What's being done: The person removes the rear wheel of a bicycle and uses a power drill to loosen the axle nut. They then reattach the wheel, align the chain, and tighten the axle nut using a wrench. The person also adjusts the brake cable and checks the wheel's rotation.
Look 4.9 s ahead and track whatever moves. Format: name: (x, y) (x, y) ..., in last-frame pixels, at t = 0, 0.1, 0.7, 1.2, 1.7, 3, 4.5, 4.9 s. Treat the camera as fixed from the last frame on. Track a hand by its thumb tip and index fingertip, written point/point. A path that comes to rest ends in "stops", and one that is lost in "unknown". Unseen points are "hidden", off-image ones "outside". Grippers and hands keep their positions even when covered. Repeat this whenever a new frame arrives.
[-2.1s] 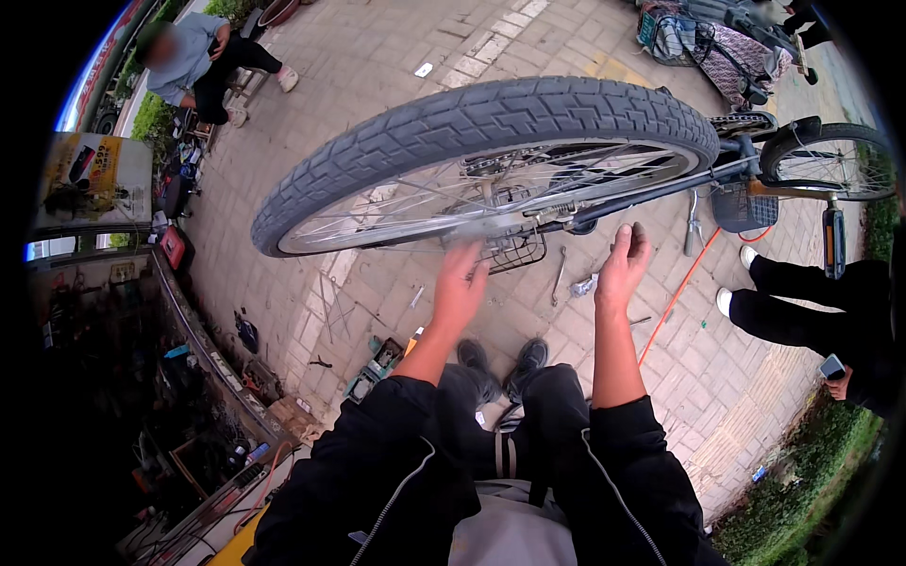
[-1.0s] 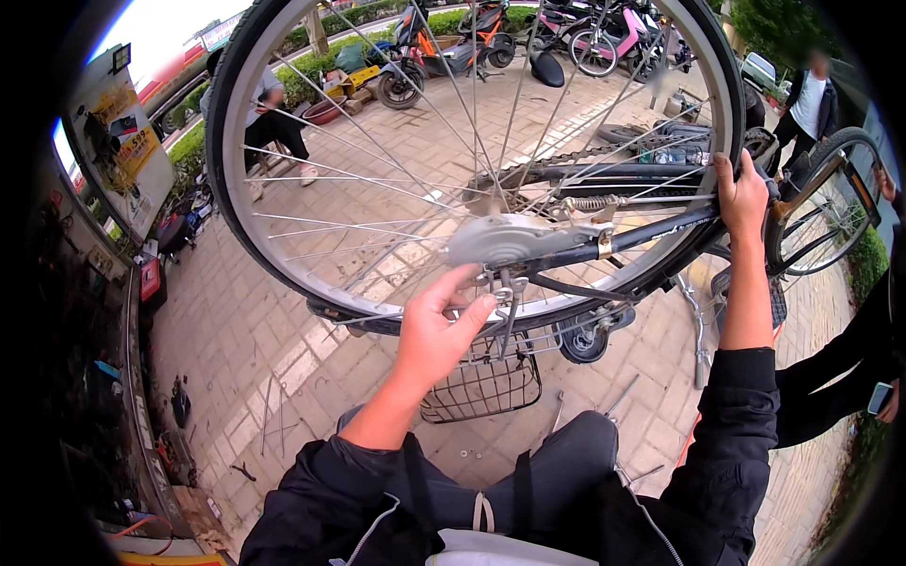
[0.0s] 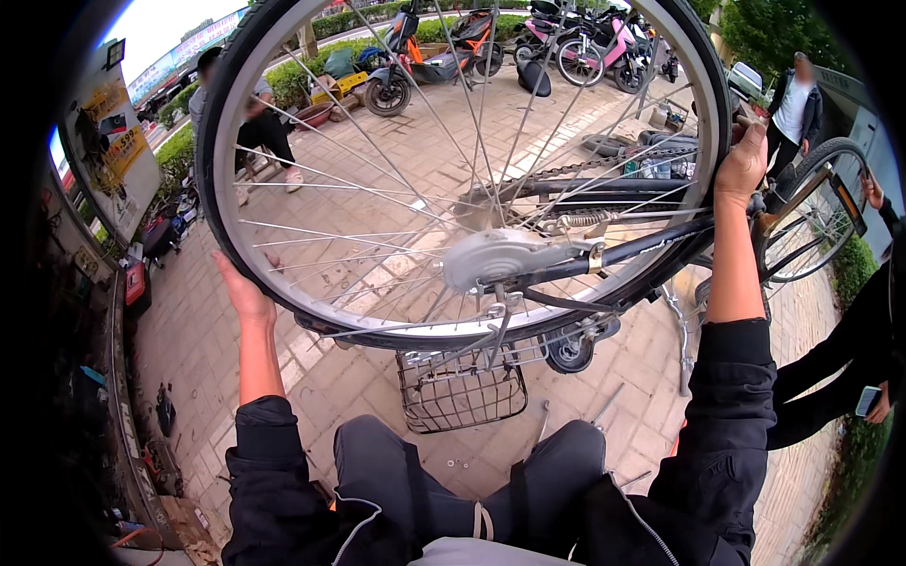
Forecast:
bicycle rear wheel: (474, 198) (471, 196) (476, 202) (468, 207) (472, 254) (466, 179) stops
metal kickstand with spring: (603, 410) (603, 410) (603, 410) (603, 410) (603, 410) (588, 431) (466, 385) (345, 341)
left hand: (213, 253)/(253, 245) (212, 247)/(252, 239) (236, 273)/(271, 267) (225, 265)/(263, 259) (236, 272)/(268, 255) (349, 381)/(352, 386) (440, 407)/(440, 386) (325, 365)/(322, 342)
right hand: (761, 128)/(731, 124) (755, 131)/(723, 126) (740, 104)/(726, 103) (733, 117)/(722, 119) (727, 360)/(704, 325) (572, 436)/(584, 430) (478, 385)/(475, 381) (506, 354)/(513, 348)

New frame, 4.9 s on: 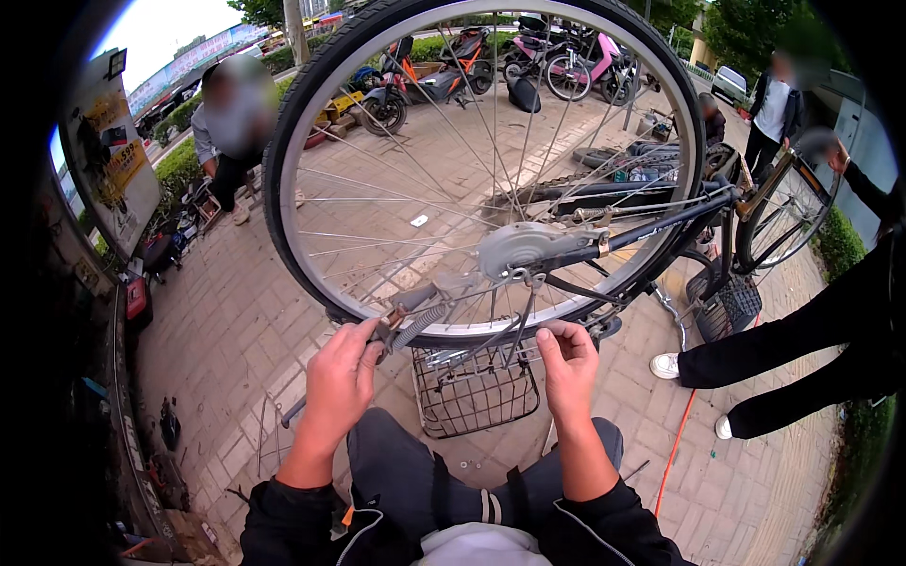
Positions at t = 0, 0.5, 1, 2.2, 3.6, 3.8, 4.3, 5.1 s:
metal kickstand with spring: (385, 333) (396, 313) (409, 296) (442, 312) (436, 323) (437, 313) (438, 313) (423, 198)
left hand: (380, 346)/(378, 324) (399, 315)/(402, 298) (405, 301)/(410, 286) (440, 319)/(442, 309) (430, 332)/(438, 315) (433, 324)/(440, 306) (442, 321)/(445, 302) (476, 237)/(466, 232)
right hand: (543, 331)/(547, 327) (519, 298)/(526, 292) (505, 287)/(513, 298) (534, 297)/(544, 290) stops

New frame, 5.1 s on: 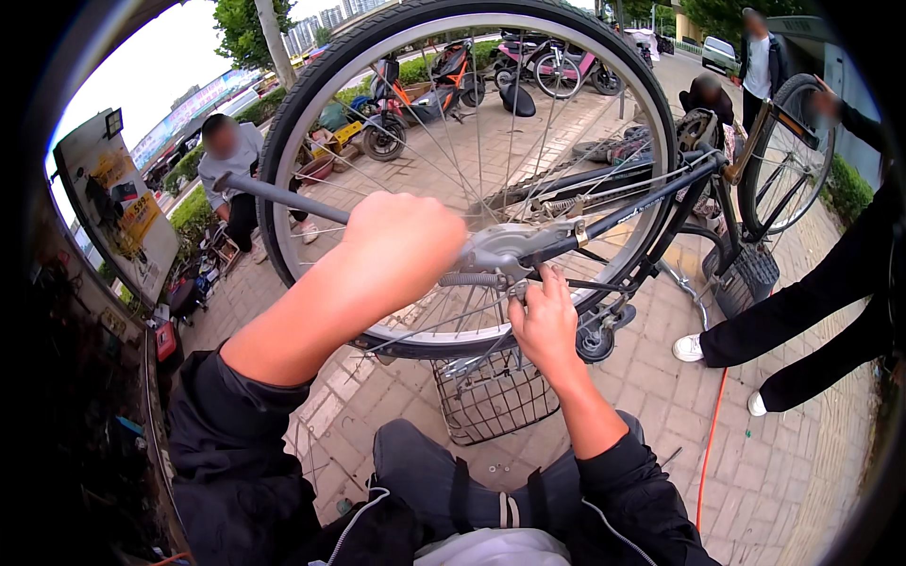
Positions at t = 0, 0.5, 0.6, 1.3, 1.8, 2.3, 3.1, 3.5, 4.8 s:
metal kickstand with spring: (389, 229) (503, 139) (514, 134) (478, 185) (458, 204) (509, 172) (498, 174) (479, 193) (499, 183)
left hand: (435, 255)/(427, 253) (511, 213)/(510, 202) (524, 197)/(531, 181) (487, 185)/(489, 188) (473, 211)/(476, 211) (511, 177)/(511, 183) (508, 176)/(509, 185) (489, 188)/(489, 202) (511, 195)/(509, 195)
right hand: (521, 301)/(533, 292) (517, 303)/(530, 296) (519, 302)/(533, 295) (517, 302)/(528, 294) (519, 299)/(533, 287) (526, 295)/(542, 288) (521, 282)/(498, 285) (499, 300)/(478, 301) (519, 297)/(512, 305)

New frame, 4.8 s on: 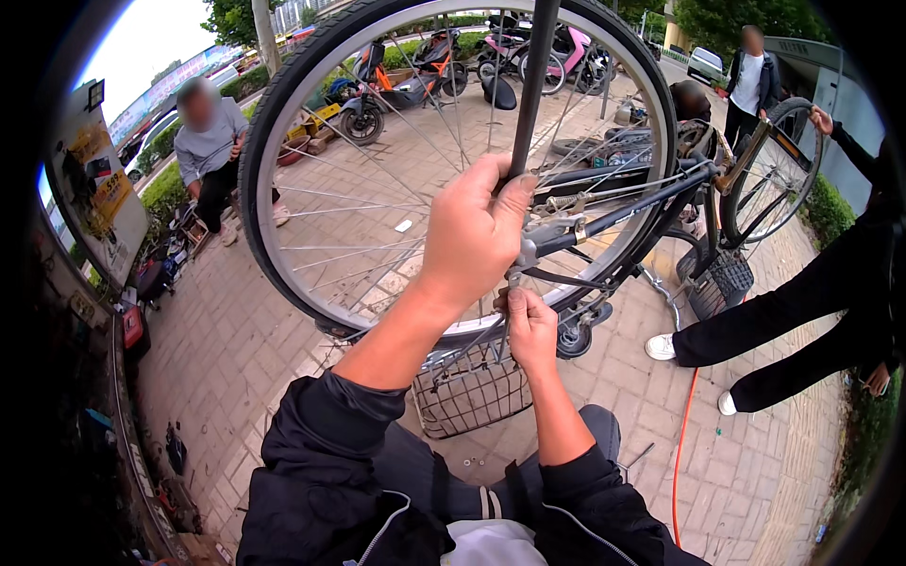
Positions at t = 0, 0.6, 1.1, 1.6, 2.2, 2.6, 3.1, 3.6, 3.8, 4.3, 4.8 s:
metal kickstand with spring: (518, 170) (541, 171) (593, 251) (564, 195) (588, 210) (600, 230) (562, 224) (527, 195) (518, 194) (521, 199) (523, 202)
left hand: (532, 184)/(526, 183) (555, 184)/(544, 178) (601, 265)/(593, 241) (573, 199)/(564, 180) (602, 242)/(589, 203) (577, 258)/(562, 237) (552, 272)/(537, 227) (539, 247)/(520, 217) (530, 241)/(511, 211) (537, 240)/(516, 223) (537, 234)/(522, 218)

